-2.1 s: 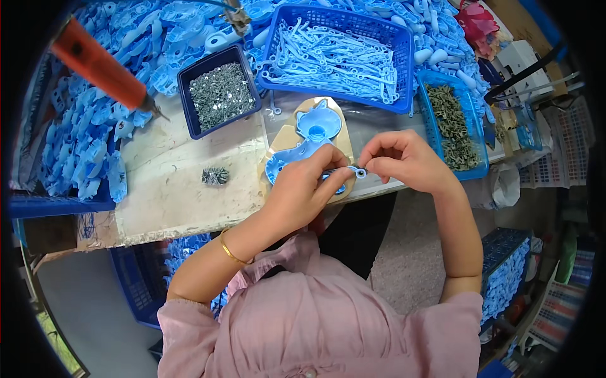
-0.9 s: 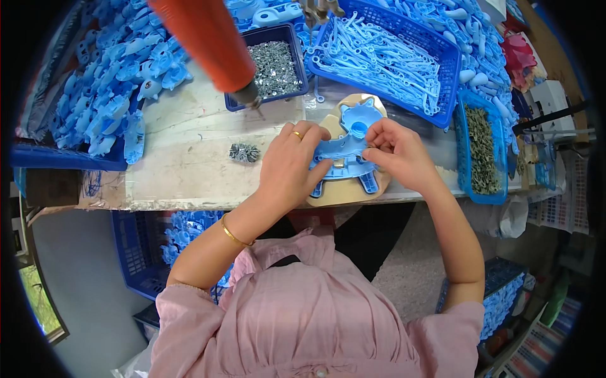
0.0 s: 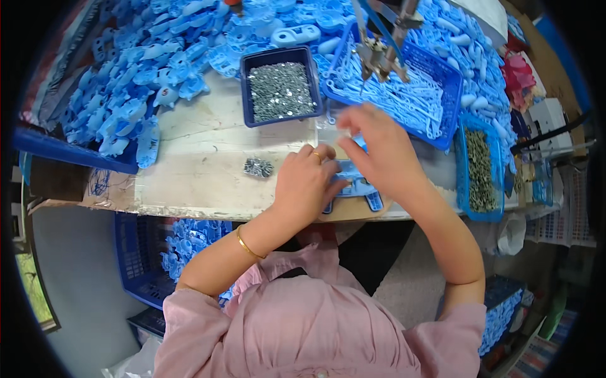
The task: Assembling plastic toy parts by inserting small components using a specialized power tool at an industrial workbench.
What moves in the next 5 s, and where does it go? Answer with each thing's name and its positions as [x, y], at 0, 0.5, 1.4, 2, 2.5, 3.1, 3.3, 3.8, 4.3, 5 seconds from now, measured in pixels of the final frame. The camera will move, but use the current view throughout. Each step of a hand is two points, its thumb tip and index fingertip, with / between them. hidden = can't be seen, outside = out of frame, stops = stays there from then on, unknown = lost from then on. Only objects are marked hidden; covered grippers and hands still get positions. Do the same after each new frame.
orange electric screwdriver: [233, 4] [258, 2] [369, 20] [377, 53] [378, 76] [373, 94] [370, 94] [294, 39] stops
black pneumatic tool with metal nozzle and blue hose: [383, 43] [383, 43] [383, 43] [383, 43] [383, 43] [383, 43] [383, 43] [383, 43] [436, 60] [446, 100]
left hand: [336, 181]/[331, 174] [270, 111]/[268, 109] [302, 118]/[292, 114] [335, 174]/[324, 163] [340, 192]/[325, 162] [338, 200]/[328, 158] [338, 200]/[328, 156] [331, 203]/[323, 164] [355, 203]/[357, 179] [358, 197]/[358, 184]
right hand: [345, 146]/[342, 122] [213, 7]/outside [315, 50]/[309, 41] [312, 95]/[303, 82] [314, 122]/[310, 109] [322, 126]/[324, 121] [322, 125]/[326, 120] [425, 19]/[431, 0] outside [434, 57]/[448, 37]

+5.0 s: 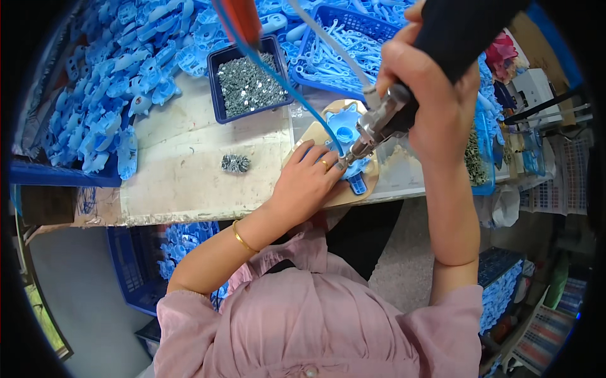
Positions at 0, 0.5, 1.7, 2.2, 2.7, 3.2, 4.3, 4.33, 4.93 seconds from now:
black pneumatic tool with metal nozzle and blue hose: [421, 76] outside stops
blue cat-shaped toy body shell: [345, 149] [246, 235] hidden hidden hidden hidden hidden hidden hidden
blue plastic toy leg: hidden hidden [390, 167] [355, 171] [357, 186] stops
blue plastic toy leg: hidden hidden hidden hidden [311, 168] [305, 187] [309, 195] [309, 195] hidden
blue plastic toy leg: [357, 184] [239, 274] hidden hidden hidden hidden hidden hidden hidden
left hand: [340, 183]/[338, 170] [219, 266]/[221, 250] [370, 198]/[389, 184] [353, 203]/[364, 185] [304, 220]/[310, 208] [138, 176]/[133, 169] [308, 194]/[310, 152] [309, 194]/[307, 148] [319, 189]/[327, 150]
right hand: [395, 27]/[412, 6] [479, 48]/[477, 46] [416, 126]/[407, 110] [448, 73]/[460, 77] [316, 167]/[317, 146] [301, 174]/[300, 161] [344, 188]/[329, 175] [345, 187]/[328, 175] [359, 163]/[348, 154]

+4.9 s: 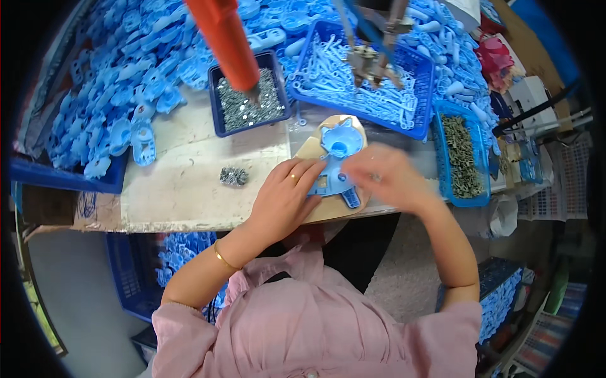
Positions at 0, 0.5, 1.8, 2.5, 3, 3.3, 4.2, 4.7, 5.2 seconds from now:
orange electric screwdriver: [223, 40] [223, 40] [223, 40] [223, 40] [223, 40] [223, 40] [223, 40] [223, 40] [233, 29]
thin blue plastic link rod: hidden hidden [357, 183] [371, 184] [368, 195] [336, 185] [328, 178] [322, 179] [322, 179]
left hand: [317, 201]/[326, 164] [320, 196]/[329, 167] [350, 192]/[354, 187] [366, 189]/[356, 187] [362, 201]/[358, 197] [337, 195]/[333, 166] [313, 181]/[308, 177] [297, 157]/[291, 145] [253, 115]/[246, 111]
right hand: [357, 176]/[346, 167] [401, 99]/[402, 97] [461, 151]/[455, 147] [380, 172]/[377, 169] [376, 185]/[372, 184] [359, 185]/[360, 172] [349, 168]/[347, 158] [205, 47]/outside [189, 67]/[221, 40]

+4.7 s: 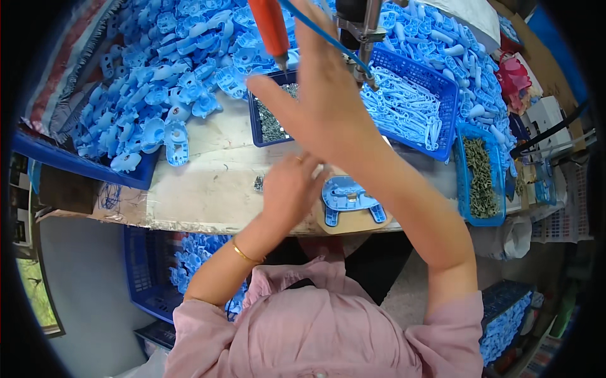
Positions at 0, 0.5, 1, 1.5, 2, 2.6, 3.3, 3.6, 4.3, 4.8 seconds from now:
orange electric screwdriver: [270, 24] [269, 42] [295, 54] [359, 72] [365, 75] [367, 84] [371, 92] [380, 91] [362, 110] [368, 124]
left hand: [326, 172]/[321, 161] [283, 130]/[277, 126] [293, 137]/[284, 134] [339, 186]/[324, 178] [342, 194]/[331, 184] [342, 194]/[330, 186] [344, 198]/[330, 190] [343, 197]/[330, 189] [344, 213]/[332, 175] [344, 211]/[334, 176]
right hand: [255, 66]/[287, 5] [236, 82]/[263, 59] [261, 93]/[282, 83] [305, 114]/[306, 98] [311, 122]/[309, 107] [315, 129]/[311, 111] [318, 143]/[315, 125] [326, 142]/[323, 122] [324, 143]/[324, 128] [328, 154]/[334, 151]

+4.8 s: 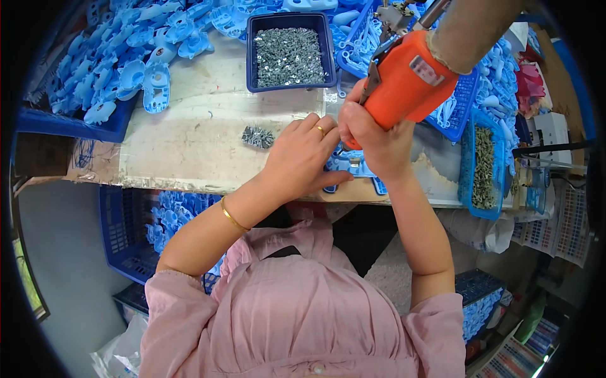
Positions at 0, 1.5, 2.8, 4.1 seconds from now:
orange electric screwdriver: [407, 81] outside stops
black pneumatic tool with metal nozzle and blue hose: hidden [483, 90] [465, 11] [465, 11]
left hand: [345, 176]/[340, 135] [359, 178]/[365, 169] [292, 211]/[302, 171] [310, 187]/[323, 170]
right hand: [345, 107]/[353, 106] [483, 68]/[485, 26] [454, 102]/[451, 82] [488, 101]/[487, 96]

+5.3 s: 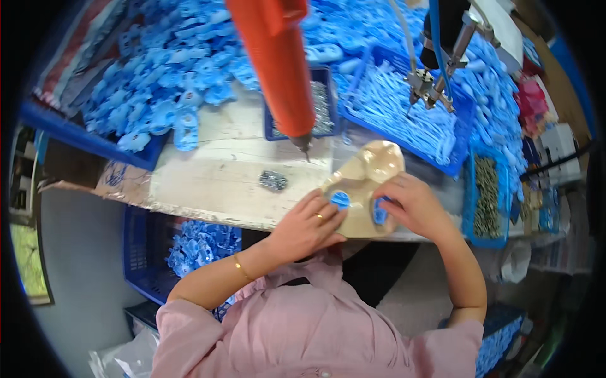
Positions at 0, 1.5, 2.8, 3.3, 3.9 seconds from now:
thin blue plastic link rod: hidden hidden [442, 136] [387, 212] [382, 215]
blue plastic toy leg: [339, 201] [335, 217] stops
left hand: [340, 240]/[345, 211] [337, 224]/[342, 175] [341, 219]/[353, 186] [389, 229]/[399, 198] [381, 222]/[382, 213]
right hand: [383, 206]/[380, 196] [366, 218]/[359, 197] [441, 132]/[441, 130] [402, 198]/[393, 207] [478, 198]/[482, 199]

